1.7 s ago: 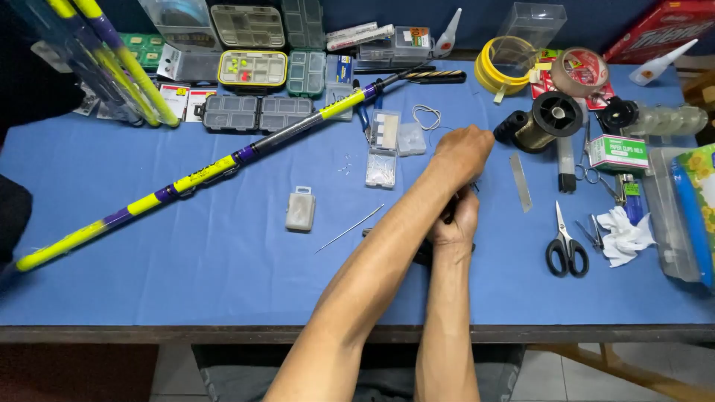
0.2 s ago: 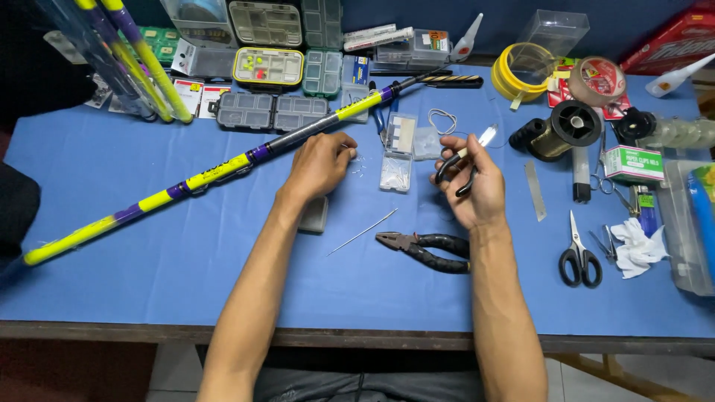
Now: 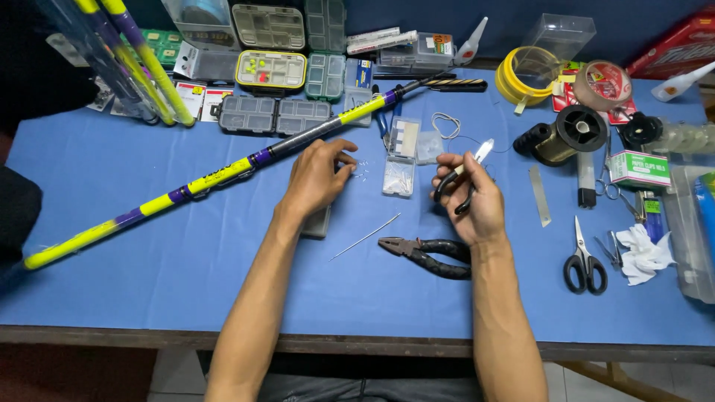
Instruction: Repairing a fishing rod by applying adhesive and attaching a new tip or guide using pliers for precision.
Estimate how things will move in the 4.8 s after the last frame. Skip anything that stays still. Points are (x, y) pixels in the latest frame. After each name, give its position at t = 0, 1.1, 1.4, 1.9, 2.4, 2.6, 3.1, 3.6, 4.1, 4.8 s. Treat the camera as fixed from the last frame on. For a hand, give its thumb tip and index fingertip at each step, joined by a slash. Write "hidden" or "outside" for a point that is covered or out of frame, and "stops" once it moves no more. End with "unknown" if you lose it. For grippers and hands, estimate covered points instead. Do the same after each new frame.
small black-handled cutting pliers with cream collars: (464, 172) (458, 175) (432, 184) (432, 185) (417, 191) (405, 196) (399, 198) (401, 198) stops
left hand: (349, 168)/(355, 150) (379, 161)/(381, 144) (402, 174)/(399, 161) (405, 182)/(399, 159) (384, 170)/(375, 153) (388, 170)/(375, 156) stops
right hand: (470, 152)/(441, 156) (448, 160)/(425, 167) (411, 175)/(405, 183) (411, 177)/(407, 183) (399, 183)/(388, 188) (388, 182)/(374, 176) (385, 186)/(369, 179) (386, 183)/(370, 184) stops

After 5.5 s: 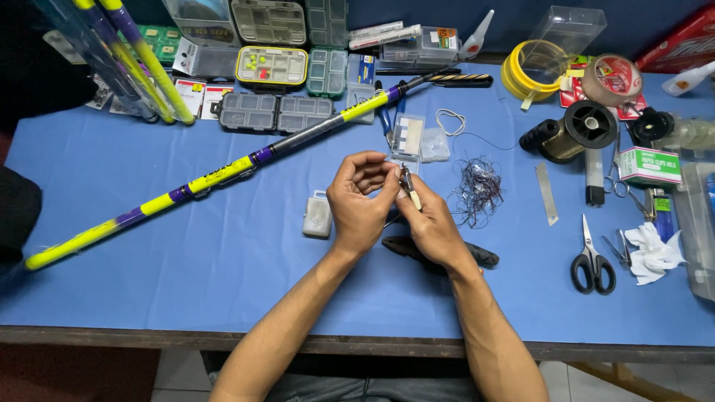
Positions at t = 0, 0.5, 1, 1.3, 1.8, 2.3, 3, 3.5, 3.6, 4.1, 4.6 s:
small black-handled cutting pliers with cream collars: (413, 198) (413, 198) (414, 198) (414, 198) (414, 198) (414, 198) (415, 199) (462, 231) (467, 226) (467, 218) (468, 216)
left hand: (397, 170)/(381, 156) (397, 171)/(382, 156) (397, 172)/(382, 157) (397, 171)/(381, 156) (397, 172)/(382, 157) (397, 172)/(382, 157) (404, 170)/(389, 155) (477, 168)/(491, 148) (480, 168)/(495, 154) (488, 163)/(500, 163) (490, 163)/(500, 161)
right hand: (394, 184)/(377, 181) (396, 185)/(379, 182) (395, 185)/(382, 185) (396, 186)/(385, 190) (397, 187)/(391, 197) (396, 188)/(394, 202) (393, 189)/(399, 210) (459, 181)/(458, 195) (465, 185)/(466, 196) (475, 182)/(470, 186) (476, 182)/(475, 191)

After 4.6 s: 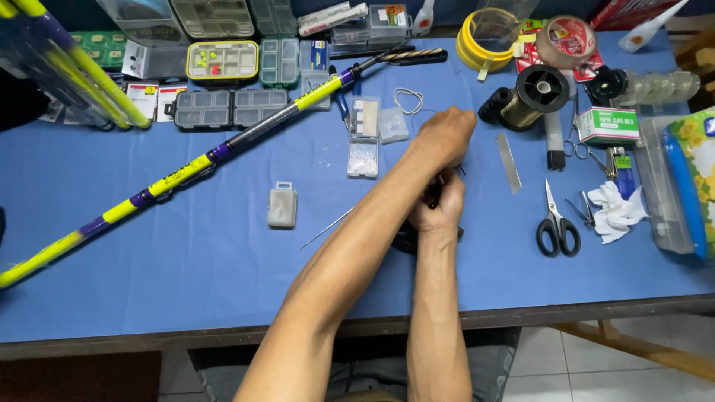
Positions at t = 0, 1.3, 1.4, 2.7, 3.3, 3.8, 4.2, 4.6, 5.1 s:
small black-handled cutting pliers with cream collars: (433, 193) (418, 157) (412, 148) (395, 159) (390, 160) (389, 161) (378, 169) (370, 174) (362, 175)
left hand: (453, 138)/(463, 135) (315, 152)/(320, 140) (319, 159)/(323, 144) (349, 143)/(351, 126) (355, 158)/(350, 137) (350, 156)/(344, 141) (346, 152)/(338, 140) (344, 150)/(334, 142) (345, 153)/(334, 145)
right hand: (438, 158)/(438, 167) (425, 134)/(402, 143) (416, 124)/(392, 136) (376, 144)/(364, 153) (365, 154)/(362, 160) (367, 153)/(360, 161) (363, 158)/(352, 172) (352, 168)/(345, 173) (341, 166)/(330, 163)

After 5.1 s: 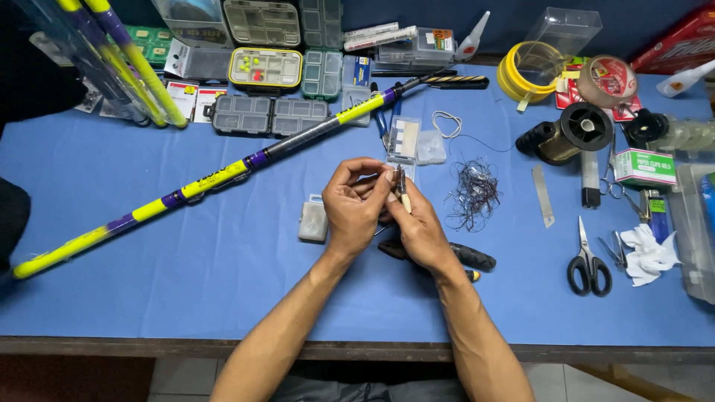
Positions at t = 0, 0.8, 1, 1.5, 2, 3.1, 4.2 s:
small black-handled cutting pliers with cream collars: (404, 199) (405, 202) (405, 201) (406, 201) (407, 201) (408, 203) (456, 229)
left hand: (389, 174)/(378, 165) (391, 175)/(380, 166) (391, 175)/(380, 166) (391, 176)/(379, 165) (391, 176)/(378, 165) (393, 178)/(379, 164) (475, 165)/(490, 153)
right hand: (385, 188)/(372, 183) (385, 192)/(372, 184) (384, 195)/(372, 188) (384, 192)/(372, 185) (384, 190)/(374, 194) (387, 189)/(383, 209) (450, 192)/(456, 199)

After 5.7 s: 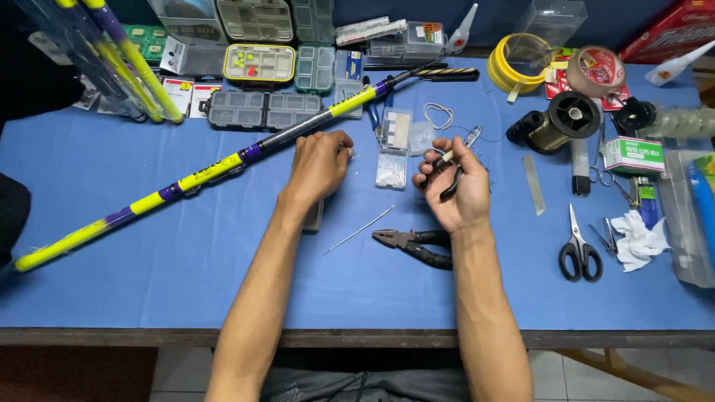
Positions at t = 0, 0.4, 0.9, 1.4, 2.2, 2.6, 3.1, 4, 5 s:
small black-handled cutting pliers with cream collars: (450, 163) (444, 167) (444, 169) (442, 170) (421, 175) (428, 172) (427, 172) (408, 181) (395, 188)
left hand: (346, 153)/(350, 148) (346, 163)/(351, 148) (348, 165)/(352, 154) (348, 171)/(355, 156) (386, 163)/(384, 149) (387, 165)/(382, 150) (389, 169)/(383, 152) (378, 159)/(370, 147) (377, 158)/(369, 147)
right hand: (458, 139)/(436, 143) (447, 147)/(427, 155) (446, 149)/(427, 156) (443, 150)/(424, 156) (392, 171)/(394, 163) (398, 168)/(402, 159) (395, 169)/(404, 159) (387, 175)/(380, 174) (378, 182)/(367, 177)

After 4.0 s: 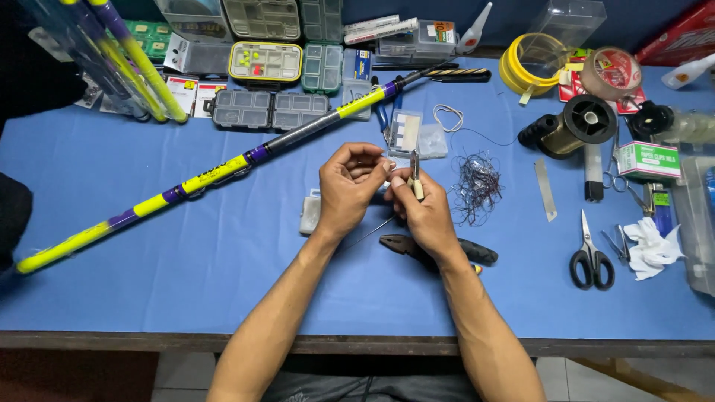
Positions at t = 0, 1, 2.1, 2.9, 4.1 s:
small black-handled cutting pliers with cream collars: (417, 186) (404, 193) stops
right hand: (395, 180)/(388, 179) (386, 187)/(375, 182) (389, 188)/(381, 192) (390, 188)/(381, 192) (392, 190)/(384, 197)

